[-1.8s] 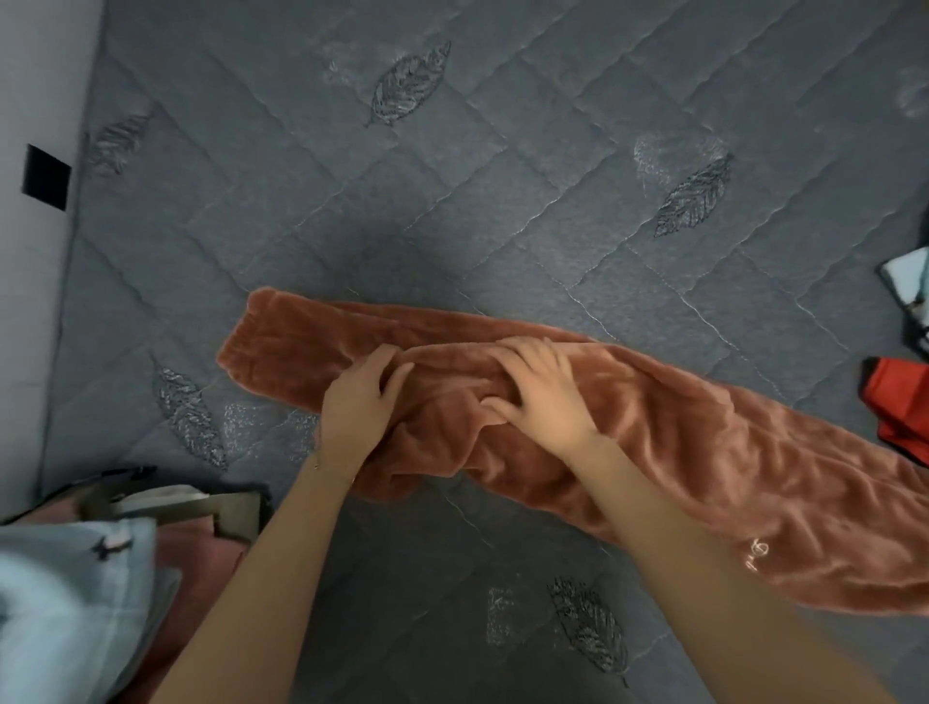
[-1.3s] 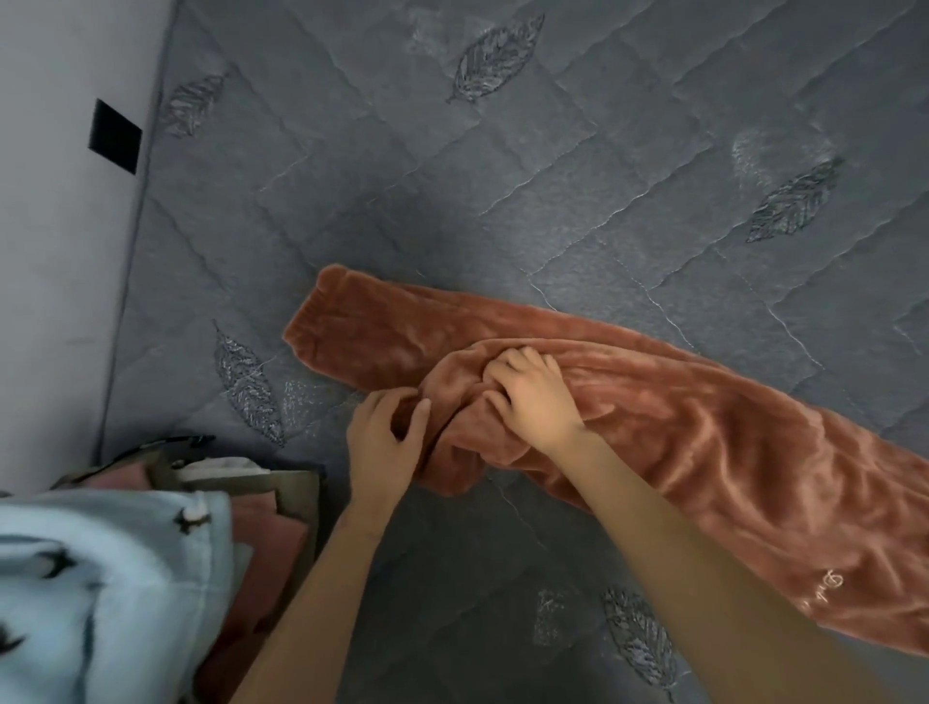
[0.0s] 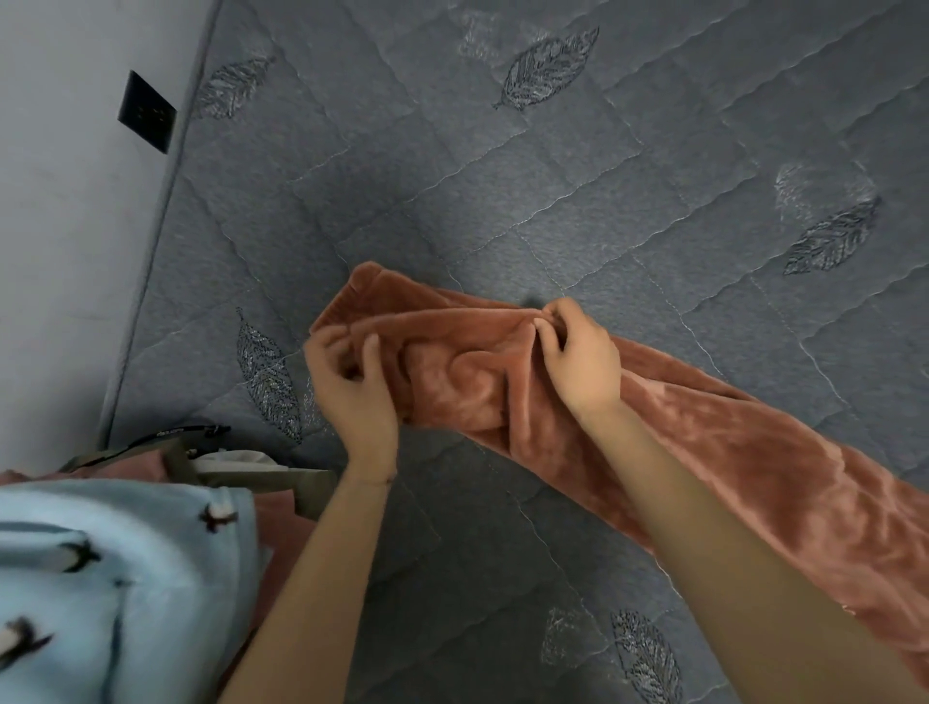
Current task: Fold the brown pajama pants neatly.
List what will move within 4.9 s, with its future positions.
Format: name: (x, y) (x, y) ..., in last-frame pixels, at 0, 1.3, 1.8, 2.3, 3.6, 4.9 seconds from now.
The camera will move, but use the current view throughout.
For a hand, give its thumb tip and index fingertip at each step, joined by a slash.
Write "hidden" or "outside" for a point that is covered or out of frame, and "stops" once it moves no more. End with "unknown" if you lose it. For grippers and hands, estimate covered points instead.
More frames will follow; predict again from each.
brown fleece pajama pants: (660, 443) (701, 493) (752, 507) (756, 504) (610, 409) (512, 380)
left hand: (373, 340)/(351, 331) (700, 442)/(692, 376) (876, 564)/(879, 497) (881, 596)/(898, 531) (517, 358)/(520, 349) (561, 445)/(561, 378)
right hand: (543, 317)/(546, 321) (717, 449)/(769, 396) outside outside (590, 456)/(599, 403) (589, 439)/(642, 381)

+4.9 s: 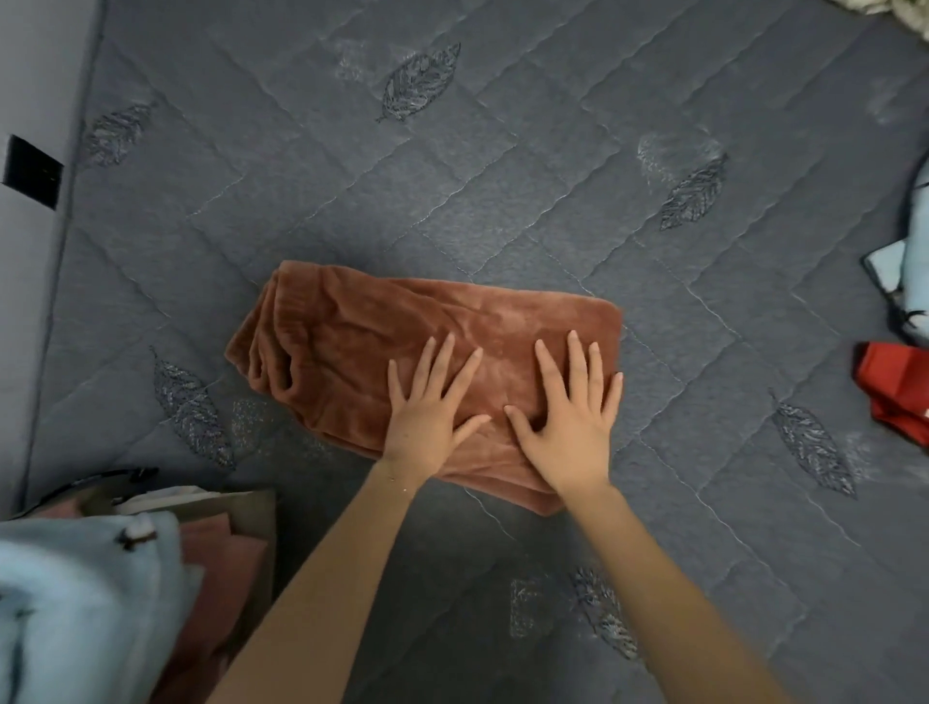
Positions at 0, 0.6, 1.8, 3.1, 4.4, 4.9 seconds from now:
brown fleece pajama pants: (428, 363) (492, 406) (656, 479) (541, 444) (560, 518) (548, 551)
left hand: (487, 416)/(475, 354) (592, 440)/(574, 385) (617, 506)/(601, 440) (531, 433)/(500, 378) (490, 446)/(414, 418) (531, 541)/(520, 530)
right hand: (508, 403)/(543, 340) (600, 437)/(619, 416) (773, 479)/(811, 447) (544, 420)/(554, 369) (605, 513)/(601, 471) (592, 533)/(560, 526)

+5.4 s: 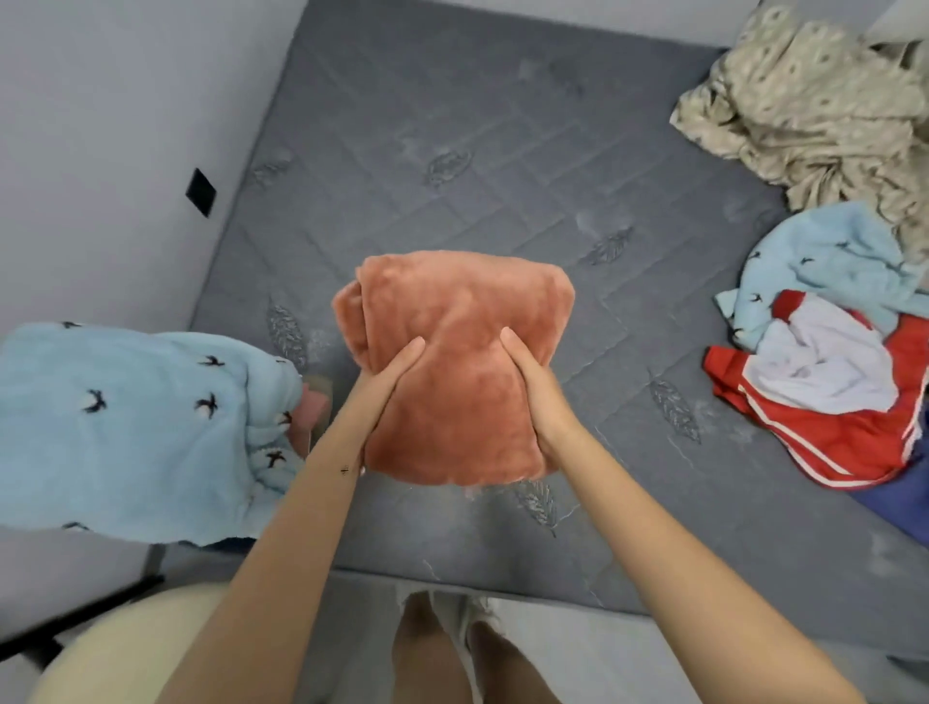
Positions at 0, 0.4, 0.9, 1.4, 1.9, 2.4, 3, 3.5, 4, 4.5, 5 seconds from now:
brown fleece pajama pants: (457, 363) (235, 336) (90, 392) (63, 386) (102, 398) (113, 397) (96, 386) (127, 347) (384, 360) (435, 439) (419, 469)
left hand: (428, 339)/(407, 331) (92, 291)/(138, 291) outside outside outside outside/(10, 389) outside outside/(25, 320) (303, 348)/(292, 326) (398, 416)/(376, 416) (410, 443)/(367, 415)
right hand: (495, 334)/(484, 343) (227, 288)/(257, 299) (44, 366)/(121, 363) outside/(88, 359) (34, 379)/(152, 374) (28, 400)/(155, 383) (17, 405)/(117, 376) (74, 365)/(156, 345) (381, 352)/(407, 353) (440, 442)/(438, 444) (429, 468)/(472, 449)

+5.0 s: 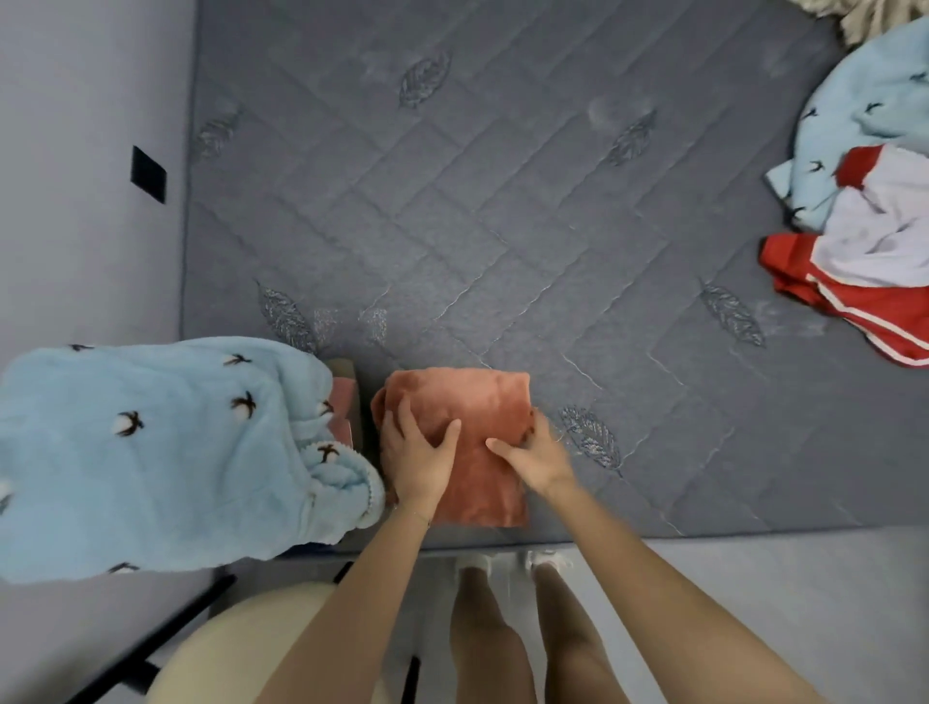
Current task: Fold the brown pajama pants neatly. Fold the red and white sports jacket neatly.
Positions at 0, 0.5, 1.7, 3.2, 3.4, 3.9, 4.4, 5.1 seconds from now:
red and white sports jacket: (871, 254) (871, 254) (871, 254) outside outside outside (826, 298) (697, 323)
left hand: (456, 419)/(400, 397) (669, 425)/(644, 344) outside outside outside outside outside/(893, 159) outside/(911, 124)
right hand: (483, 442)/(523, 409) (728, 420)/(775, 357) outside outside outside outside outside (837, 253)/(865, 245)

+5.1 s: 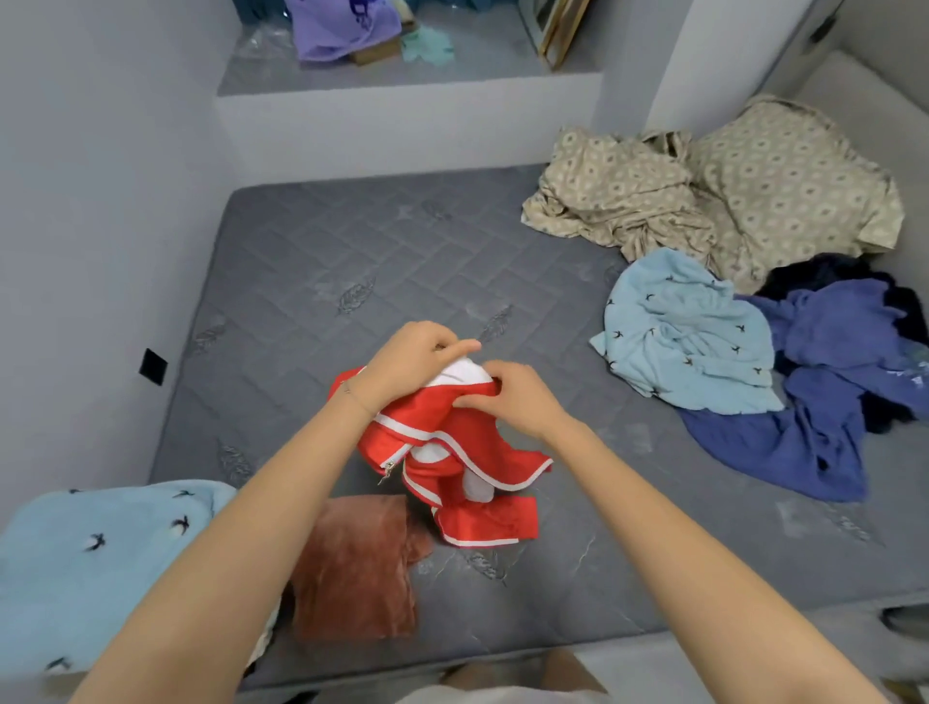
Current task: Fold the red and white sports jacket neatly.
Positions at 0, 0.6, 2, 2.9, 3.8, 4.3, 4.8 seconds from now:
red and white sports jacket: (450, 443) (497, 432) (515, 427) (545, 467) (670, 501) (528, 436) (522, 450)
left hand: (475, 342)/(432, 359) (440, 390)/(458, 401) (471, 420)/(441, 393) (475, 404)/(486, 395) (539, 305)/(527, 320) (488, 337)/(484, 341) (533, 398)/(521, 388)
right hand: (450, 404)/(481, 398) (528, 358)/(533, 370) (542, 335)/(529, 341) (615, 349)/(627, 381) (700, 276)/(705, 296) (570, 342)/(571, 344) (563, 396)/(574, 381)

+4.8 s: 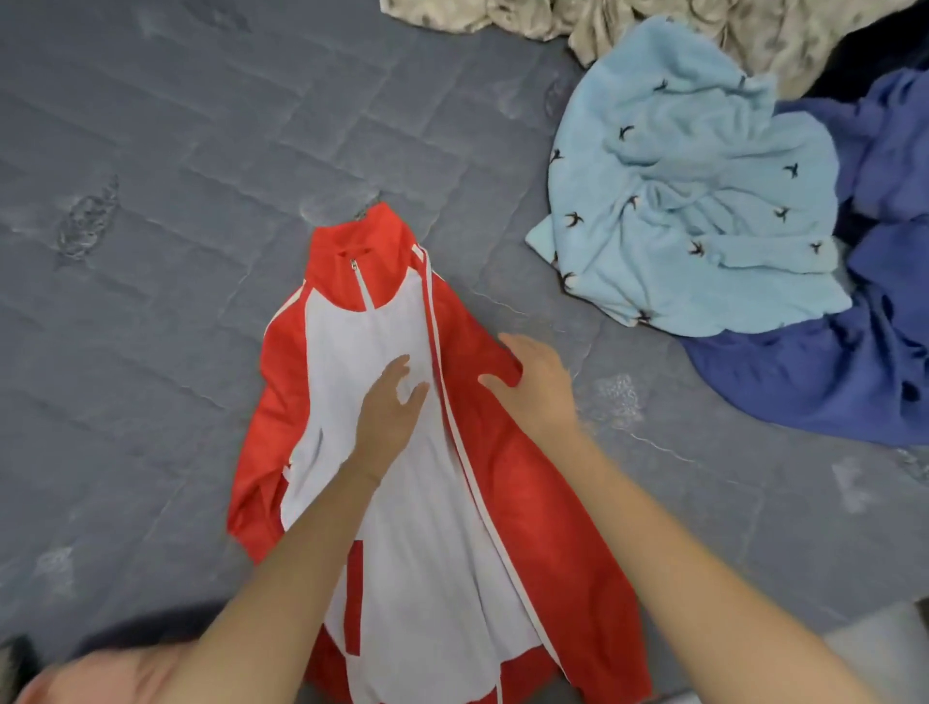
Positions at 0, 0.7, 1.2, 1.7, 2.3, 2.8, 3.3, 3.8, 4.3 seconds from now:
red and white sports jacket: (421, 486) (432, 474) (439, 470) (463, 402) (504, 378) (536, 359) (581, 333) (586, 332) (560, 330)
left hand: (428, 384)/(409, 361) (432, 382)/(428, 389) (465, 351)/(458, 368) (563, 258)/(566, 271) (649, 250)/(637, 258) (669, 270)/(660, 228) (751, 238)/(748, 253) (775, 233)/(769, 234) (764, 239)/(764, 221)
right hand: (482, 376)/(501, 337) (498, 417)/(499, 389) (466, 428)/(488, 390) (650, 322)/(643, 292) (679, 302)/(667, 279) (764, 286)/(752, 260) (796, 281)/(806, 264) (772, 291)/(779, 261) (855, 261)/(843, 263)

